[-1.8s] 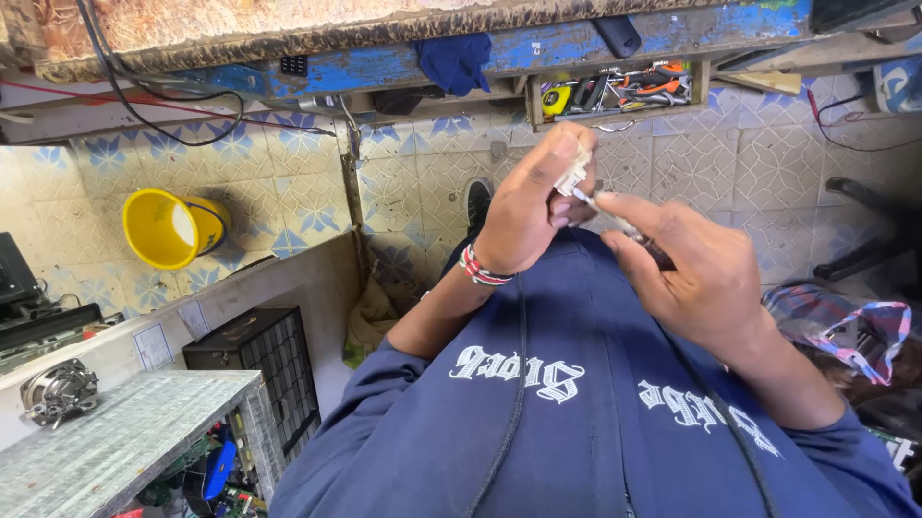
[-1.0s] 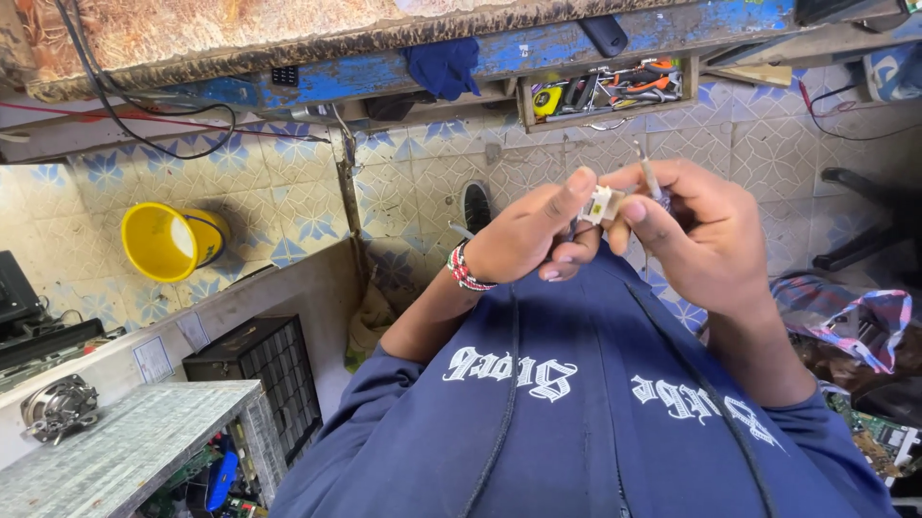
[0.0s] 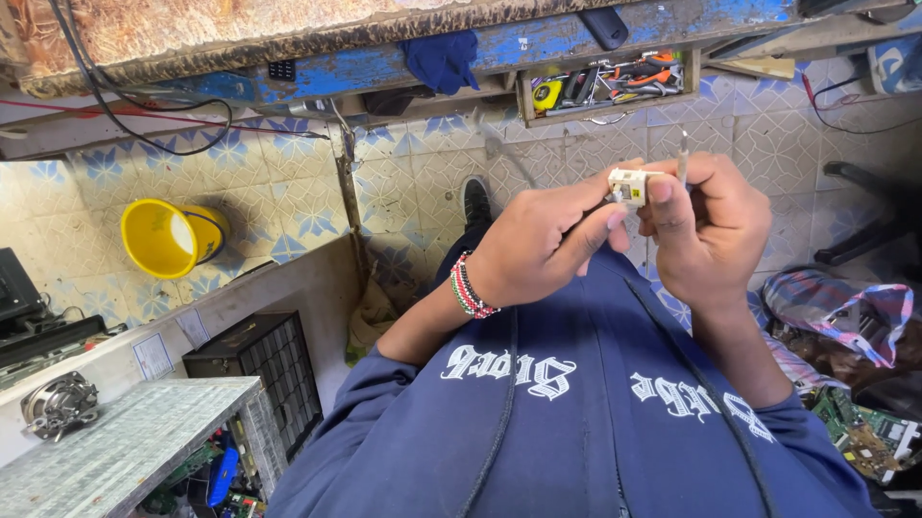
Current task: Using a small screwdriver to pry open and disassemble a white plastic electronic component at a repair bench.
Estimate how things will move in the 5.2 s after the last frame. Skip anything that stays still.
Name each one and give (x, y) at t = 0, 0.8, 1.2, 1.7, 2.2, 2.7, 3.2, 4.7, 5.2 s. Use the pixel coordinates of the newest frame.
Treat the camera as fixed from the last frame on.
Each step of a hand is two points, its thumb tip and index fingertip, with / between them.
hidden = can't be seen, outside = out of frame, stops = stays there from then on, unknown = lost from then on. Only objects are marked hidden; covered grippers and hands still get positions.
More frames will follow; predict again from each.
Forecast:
white plastic component with black cable: (628, 187) (621, 182) (624, 192) (616, 187) (603, 181) (437, 232) (382, 200) (514, 177) (499, 180)
small clear-handled screwdriver: (683, 170) (676, 180) (686, 181) (676, 196) (663, 207) (487, 228) (460, 217) (562, 211) (540, 223)
left hand: (615, 215)/(644, 178) (615, 200)/(625, 162) (618, 207)/(648, 172) (617, 207)/(639, 154) (610, 213)/(637, 143) (427, 235)/(411, 138) (360, 205)/(408, 172) (491, 149)/(537, 174) (452, 143)/(529, 180)
right hand: (663, 179)/(648, 184) (655, 192)/(639, 185) (665, 203)/(651, 202) (645, 209)/(637, 186) (626, 203)/(626, 189) (442, 270)/(433, 202) (467, 232)/(452, 187) (582, 244)/(573, 220) (572, 254)/(554, 229)

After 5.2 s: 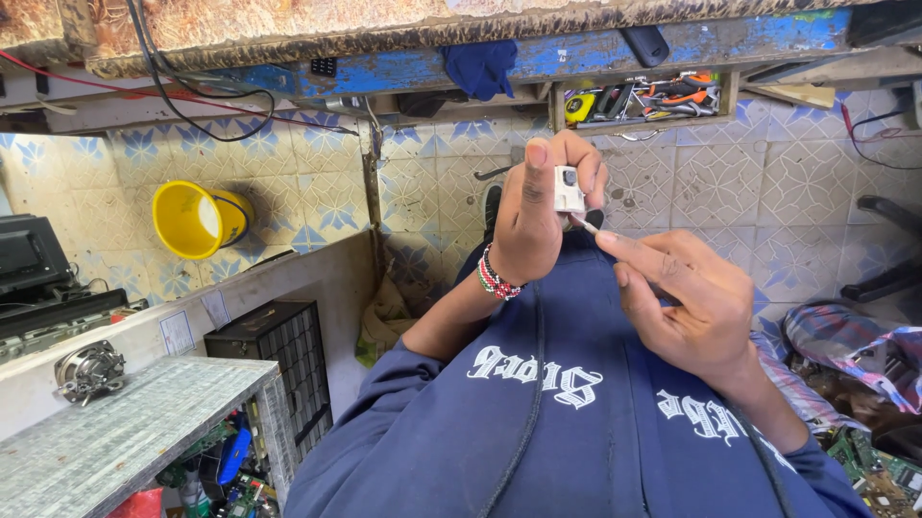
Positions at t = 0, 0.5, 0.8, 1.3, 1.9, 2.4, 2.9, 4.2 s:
white plastic component with black cable: (568, 189) (570, 192) (559, 193) (578, 193) (594, 200) (581, 182) (585, 178) (616, 201)
small clear-handled screwdriver: (596, 233) (596, 234) (585, 236) (609, 225) (638, 230) (641, 238) (625, 218) (670, 252)
left hand: (531, 151)/(593, 191) (555, 148)/(588, 197) (520, 148)/(586, 195) (545, 158)/(593, 183) (614, 224)/(614, 198) (607, 198)/(600, 178) (596, 191)/(602, 177) (633, 227)/(637, 194)
right hand: (626, 265)/(610, 240) (629, 261)/(608, 242) (615, 259)/(593, 244) (622, 247)/(612, 223) (663, 260)/(644, 233) (645, 258)/(637, 230) (641, 241)/(633, 217) (665, 261)/(665, 236)

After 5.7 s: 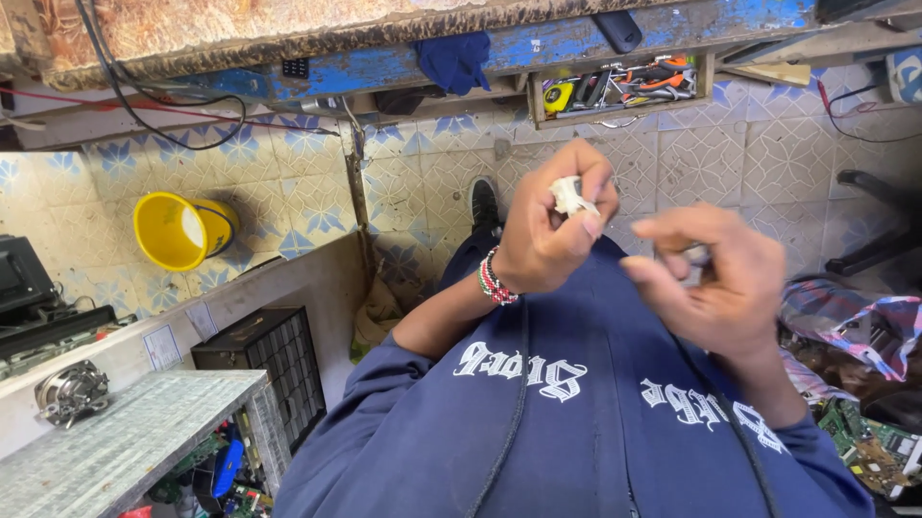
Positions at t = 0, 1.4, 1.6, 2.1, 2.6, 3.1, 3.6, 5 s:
white plastic component with black cable: (572, 196) (610, 216) (611, 215) (612, 213) (611, 208) (605, 216) (595, 216) (602, 213)
small clear-handled screwdriver: (693, 256) (690, 257) (700, 244) (708, 216) (705, 187) (712, 213) (705, 224) (686, 228)
left hand: (601, 212)/(592, 198) (618, 240)/(635, 195) (619, 241)/(636, 197) (618, 236)/(635, 197) (637, 245)/(646, 203) (607, 242)/(626, 197) (615, 241)/(618, 193) (603, 196)/(619, 205)
right hand: (626, 254)/(645, 225) (634, 230)/(642, 223) (645, 226)/(647, 221) (645, 222)/(643, 222) (637, 205)/(638, 212) (655, 218)/(644, 215) (645, 223)/(635, 211) (622, 222)/(624, 215)

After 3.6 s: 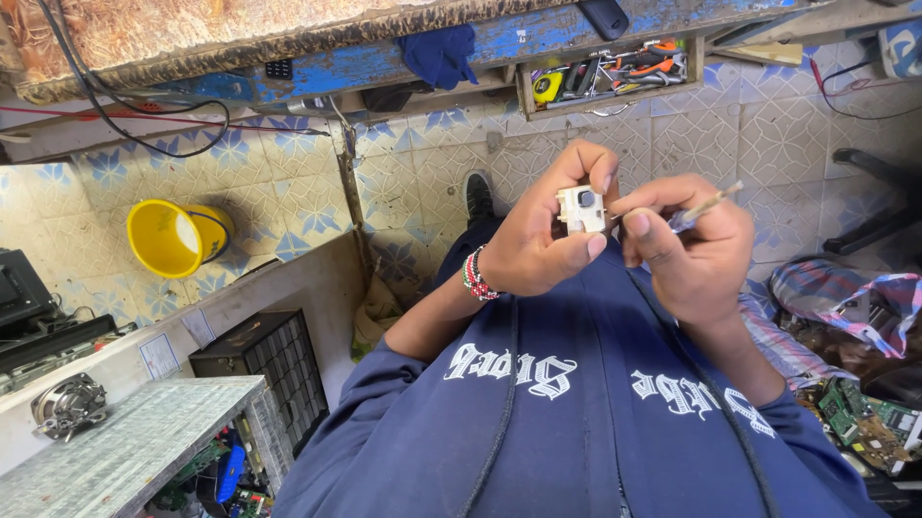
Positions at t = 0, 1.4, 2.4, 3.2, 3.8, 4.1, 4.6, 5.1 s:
white plastic component with black cable: (582, 210) (589, 206) (590, 246) (552, 243) (578, 209) (581, 211) (567, 186) (529, 187)
small clear-handled screwdriver: (696, 213) (676, 218) (714, 238) (693, 227) (678, 219) (653, 230) (659, 189) (578, 222)
left hand: (603, 235)/(606, 185) (589, 189)/(607, 197) (585, 246)/(611, 235) (562, 283)/(575, 232) (578, 243)/(594, 197) (590, 238)/(594, 197) (548, 181)/(581, 167) (512, 134)/(553, 179)
right hand: (634, 215)/(624, 202) (611, 215)/(612, 207) (652, 234)/(639, 232) outside (597, 227)/(611, 209) (615, 210)/(613, 207) (625, 218)/(632, 178) (593, 241)/(573, 193)

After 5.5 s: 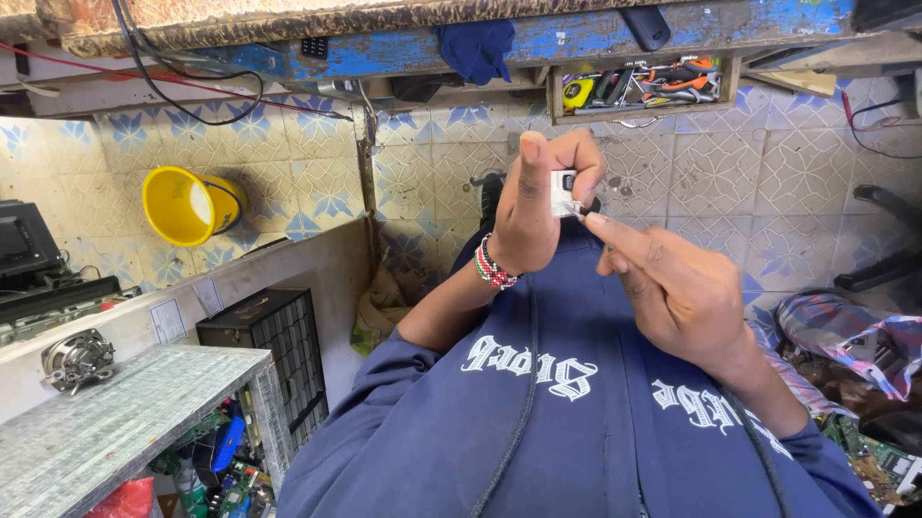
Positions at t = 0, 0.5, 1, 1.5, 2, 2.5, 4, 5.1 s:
white plastic component with black cable: (565, 193) (574, 186) (580, 173) (633, 170) (659, 187) (666, 194) (669, 203) (664, 212)
small clear-handled screwdriver: (594, 223) (603, 213) (620, 226) (705, 185) (706, 195) (710, 194) (704, 219) (698, 235)
left hand: (521, 136)/(588, 196) (518, 155)/(590, 179) (528, 146)/(594, 162) (619, 175)/(648, 209) (638, 180)/(671, 162) (637, 186)/(664, 164) (641, 191)/(670, 180) (631, 196)/(670, 187)
right hand: (622, 253)/(593, 221) (616, 235)/(600, 204) (623, 239)/(617, 199) (645, 190)/(676, 155) (659, 189)/(677, 187) (657, 209)/(682, 182) (667, 207)/(694, 195) (663, 217)/(688, 211)

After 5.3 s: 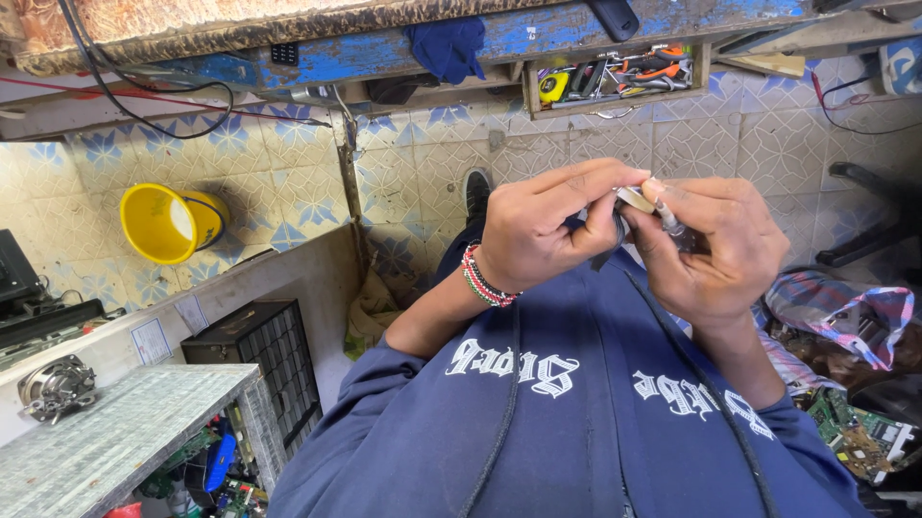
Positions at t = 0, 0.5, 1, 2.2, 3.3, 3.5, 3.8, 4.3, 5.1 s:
white plastic component with black cable: (634, 199) (632, 202) (649, 190) (553, 146) (571, 154) (570, 152) (571, 146) (575, 145) (583, 157)
small clear-handled screwdriver: (668, 219) (667, 225) (719, 195) (590, 168) (593, 170) (595, 170) (624, 209) (616, 187) (609, 170)
left hand: (601, 185)/(638, 175) (599, 187)/(639, 180) (623, 205)/(638, 144) (576, 150)/(569, 140) (595, 158)/(580, 148) (596, 155)/(580, 144) (583, 171)/(586, 136) (577, 157)/(593, 130) (581, 168)/(588, 149)
right hand: (632, 205)/(657, 197) (636, 210)/(659, 199) (651, 204)/(680, 187) (608, 192)/(593, 168) (617, 194)/(601, 172) (614, 193)/(599, 171) (610, 194)/(596, 166) (629, 194)/(608, 153) (621, 178)/(620, 172)

